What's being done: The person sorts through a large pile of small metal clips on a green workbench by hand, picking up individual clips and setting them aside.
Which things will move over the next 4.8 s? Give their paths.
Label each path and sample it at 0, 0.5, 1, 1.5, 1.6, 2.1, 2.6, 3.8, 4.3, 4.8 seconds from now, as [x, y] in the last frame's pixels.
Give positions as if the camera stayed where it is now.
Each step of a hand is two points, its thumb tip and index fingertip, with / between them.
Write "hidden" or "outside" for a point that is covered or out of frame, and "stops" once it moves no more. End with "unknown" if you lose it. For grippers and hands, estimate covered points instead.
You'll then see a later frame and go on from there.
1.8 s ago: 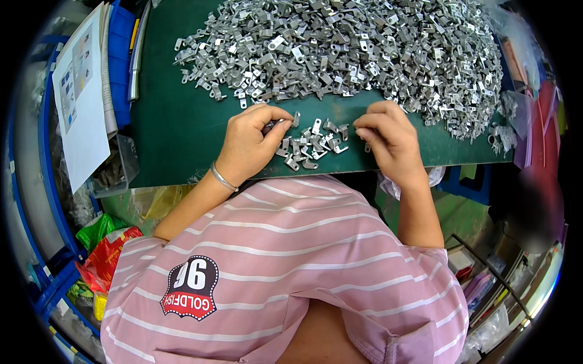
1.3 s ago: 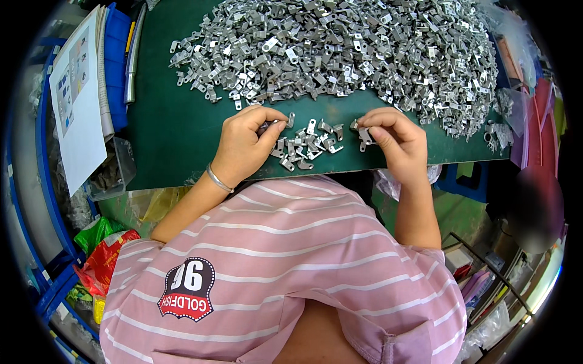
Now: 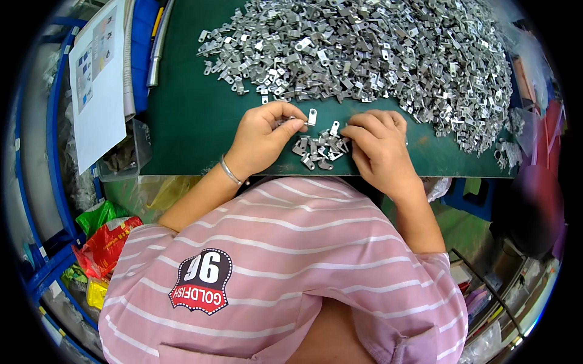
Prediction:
small metal clip: [312, 117] [291, 119] [309, 112] [315, 116] [315, 117] hidden hidden hidden hidden hidden
small metal clip: hidden [273, 143] [287, 139] [292, 143] [292, 143] hidden hidden hidden hidden hidden
handful of metal clips: [321, 149] [321, 149] [321, 149] [321, 149] [321, 149] [321, 149] [321, 149] [322, 148] [335, 136] [343, 130]
left hand: [301, 122]/[302, 119] [275, 101]/[308, 110] [261, 83]/[321, 98] [263, 84]/[327, 105] [264, 85]/[328, 106] [273, 86]/[331, 99] [269, 97]/[300, 101] [313, 152]/[307, 130] [309, 143]/[307, 121] [303, 136]/[303, 125]
right hand: [357, 144]/[349, 132] [355, 129]/[344, 115] [329, 127]/[327, 108] [323, 131]/[322, 109] [323, 130]/[322, 109] [305, 140]/[295, 124] unknown

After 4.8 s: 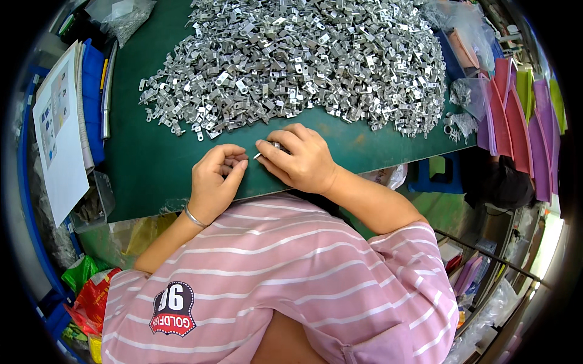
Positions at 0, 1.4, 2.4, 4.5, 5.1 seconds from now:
handful of metal clips: [273, 148] [392, 180] hidden hidden hidden
small metal clip: hidden hidden hidden [263, 156] [240, 157]
left hand: [243, 161]/[240, 151] [238, 160]/[238, 152] [255, 176]/[254, 172] unknown
right hand: [265, 159]/[261, 147] [404, 168]/[402, 165] [271, 180]/[269, 170] [270, 149]/[271, 144] [245, 165]/[238, 151]

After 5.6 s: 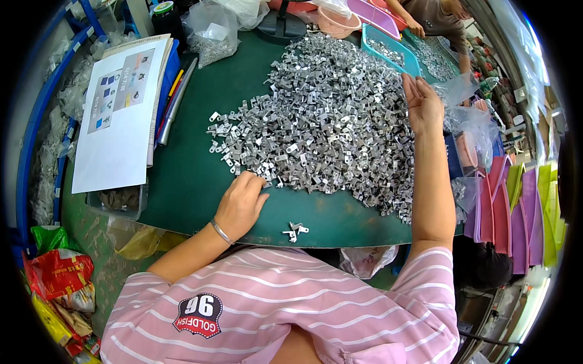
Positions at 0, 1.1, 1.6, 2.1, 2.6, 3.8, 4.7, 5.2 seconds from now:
small metal clip: hidden [266, 207] [269, 217] stops
small metal clip: hidden [286, 200] [280, 215] stops
small metal clip: hidden hidden [257, 182] [258, 184] [272, 199] [271, 201] hidden hidden
small metal clip: hidden hidden hidden hidden hidden hidden [306, 182] [298, 202]
left hand: [265, 194]/[263, 183] [264, 205]/[268, 188] [266, 217]/[272, 208] [259, 187]/[255, 176] [269, 206]/[269, 190] [273, 207]/[270, 197] [269, 206]/[271, 197] [265, 181]/[267, 175]
right hand: [416, 78]/[412, 74] [291, 204]/[289, 190] [290, 218]/[289, 210] [277, 191]/[286, 193] [293, 201]/[291, 201] [291, 208]/[288, 201] [312, 182]/[311, 174] [307, 198]/[302, 194]

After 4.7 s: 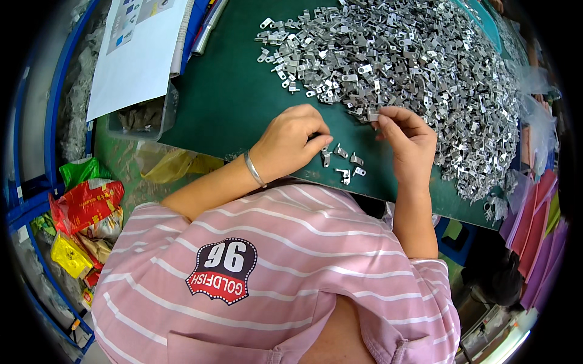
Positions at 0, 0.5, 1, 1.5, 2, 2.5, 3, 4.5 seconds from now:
small metal clip: [373, 116] [360, 138] hidden hidden hidden hidden hidden hidden
small metal clip: hidden [328, 103] [325, 105] [333, 123] [340, 152] hidden hidden hidden
small metal clip: hidden hidden hidden [364, 135] [354, 152] hidden hidden hidden
small metal clip: hidden hidden hidden hidden hidden [325, 113] [342, 135] hidden
left hand: [324, 136]/[328, 126] [323, 105]/[328, 98] [322, 103]/[321, 97] [325, 115]/[328, 109] [331, 151]/[335, 147] [320, 116]/[323, 108] [335, 125]/[336, 125] [315, 101]/[318, 91]
right hand: [381, 118]/[381, 108] [371, 136]/[366, 129] [358, 119]/[356, 108] [376, 122]/[368, 118] [362, 143]/[362, 140] [364, 130]/[364, 123] [366, 139]/[362, 132] [378, 129]/[381, 123]

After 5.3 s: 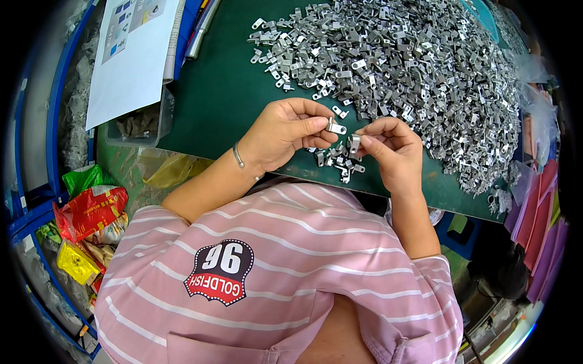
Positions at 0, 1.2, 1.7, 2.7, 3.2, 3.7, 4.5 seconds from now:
left hand: [321, 119]/[329, 117] [320, 109]/[322, 100] [413, 180]/[427, 201] unknown
right hand: [367, 137]/[369, 128] [366, 132]/[355, 130] [355, 124]/[357, 116] [396, 147]/[402, 141] [399, 150]/[402, 146] [391, 160]/[393, 158] [379, 160]/[384, 157]

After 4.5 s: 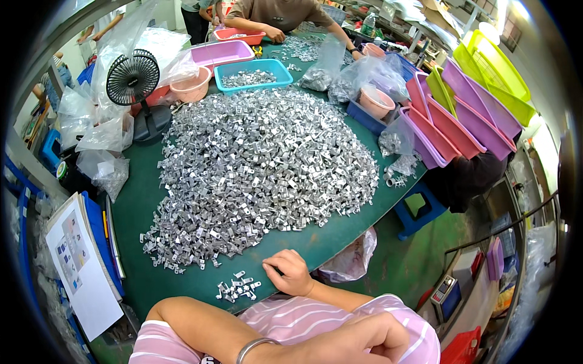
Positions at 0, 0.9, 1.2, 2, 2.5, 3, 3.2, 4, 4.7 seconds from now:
left hand: outside [204, 279]/[197, 272] [212, 285]/[207, 280] [207, 285]/[203, 280] [208, 285]/[204, 280] [208, 286]/[205, 282] [206, 288]/[203, 285] [199, 291]/[198, 288] [251, 292]/[245, 294]
right hand: [267, 266]/[267, 262] [275, 256]/[275, 255] [274, 250]/[274, 250] [273, 246]/[273, 245] [273, 246]/[273, 246] [273, 248]/[273, 247] [270, 252]/[269, 251] [265, 261]/[265, 260] [262, 263]/[263, 261]

